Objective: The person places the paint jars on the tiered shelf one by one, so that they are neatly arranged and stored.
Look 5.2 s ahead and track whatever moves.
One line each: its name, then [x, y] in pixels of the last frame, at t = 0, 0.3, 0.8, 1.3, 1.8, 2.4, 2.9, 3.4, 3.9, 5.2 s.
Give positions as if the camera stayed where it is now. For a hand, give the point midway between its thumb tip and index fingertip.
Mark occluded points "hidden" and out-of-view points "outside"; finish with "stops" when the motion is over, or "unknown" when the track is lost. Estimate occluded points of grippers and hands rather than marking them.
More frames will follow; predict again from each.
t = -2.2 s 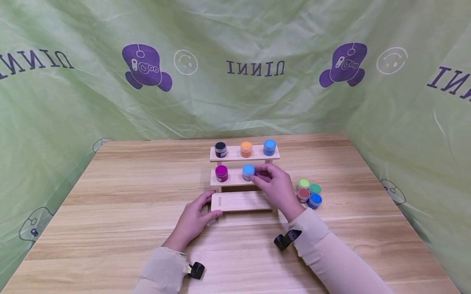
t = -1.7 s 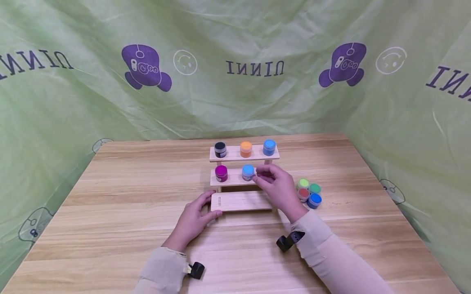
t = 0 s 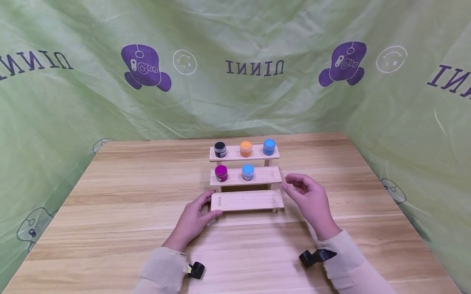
right hand: [285, 181] [293, 183] [301, 186] [308, 190] [314, 191] [317, 195] [316, 198] [317, 199] [318, 197] [312, 190]

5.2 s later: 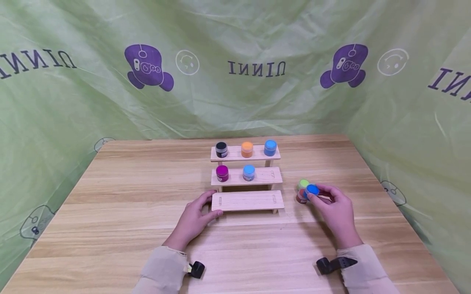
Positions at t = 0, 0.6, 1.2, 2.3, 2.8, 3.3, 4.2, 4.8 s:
dark blue paint jar: [311, 192] [302, 187] [292, 180] [282, 175] [279, 173] [276, 171] stops
right hand: [313, 191] [303, 185] [293, 178] [283, 173] [279, 171] [276, 169] [273, 170] [278, 174]

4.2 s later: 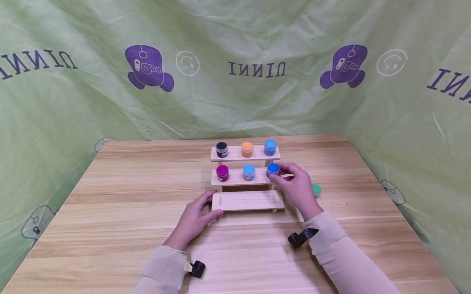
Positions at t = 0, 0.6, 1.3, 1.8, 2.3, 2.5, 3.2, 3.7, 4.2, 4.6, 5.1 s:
right hand: [273, 170] [278, 173] [290, 177] [298, 178] [305, 177] [308, 177] [314, 180] [315, 185] [316, 187] [317, 187] [322, 184]

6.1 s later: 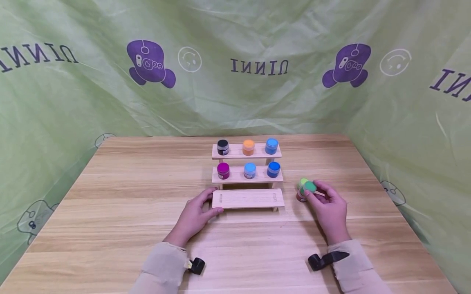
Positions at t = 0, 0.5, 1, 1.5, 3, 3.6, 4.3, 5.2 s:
dark green paint jar: [308, 189] [302, 191] [288, 195] [282, 195] [255, 194] [245, 196] [237, 196] [228, 195]
right hand: [311, 188] [304, 190] [289, 193] [283, 194] [255, 195] [244, 197] [235, 197] [228, 196]

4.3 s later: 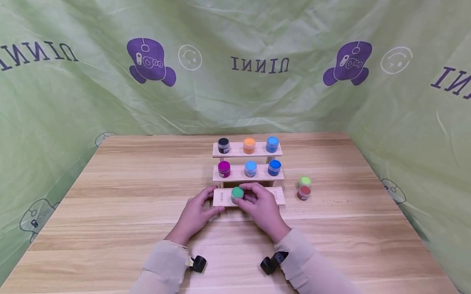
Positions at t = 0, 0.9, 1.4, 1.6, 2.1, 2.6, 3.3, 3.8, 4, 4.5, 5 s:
dark green paint jar: [238, 194] [229, 194] [227, 195] stops
right hand: [236, 196] [229, 195] [225, 195] [224, 195] [223, 195] [225, 196] [231, 198] [237, 199] [239, 199] [246, 198] [254, 197]

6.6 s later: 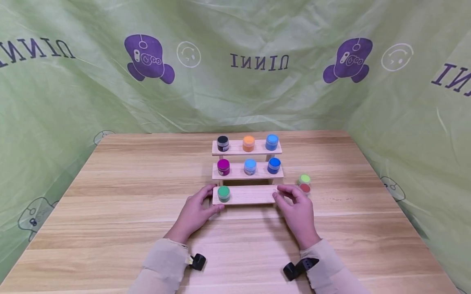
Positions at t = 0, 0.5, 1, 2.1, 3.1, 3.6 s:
right hand: [276, 191] [286, 189] [297, 185] [303, 185] stops

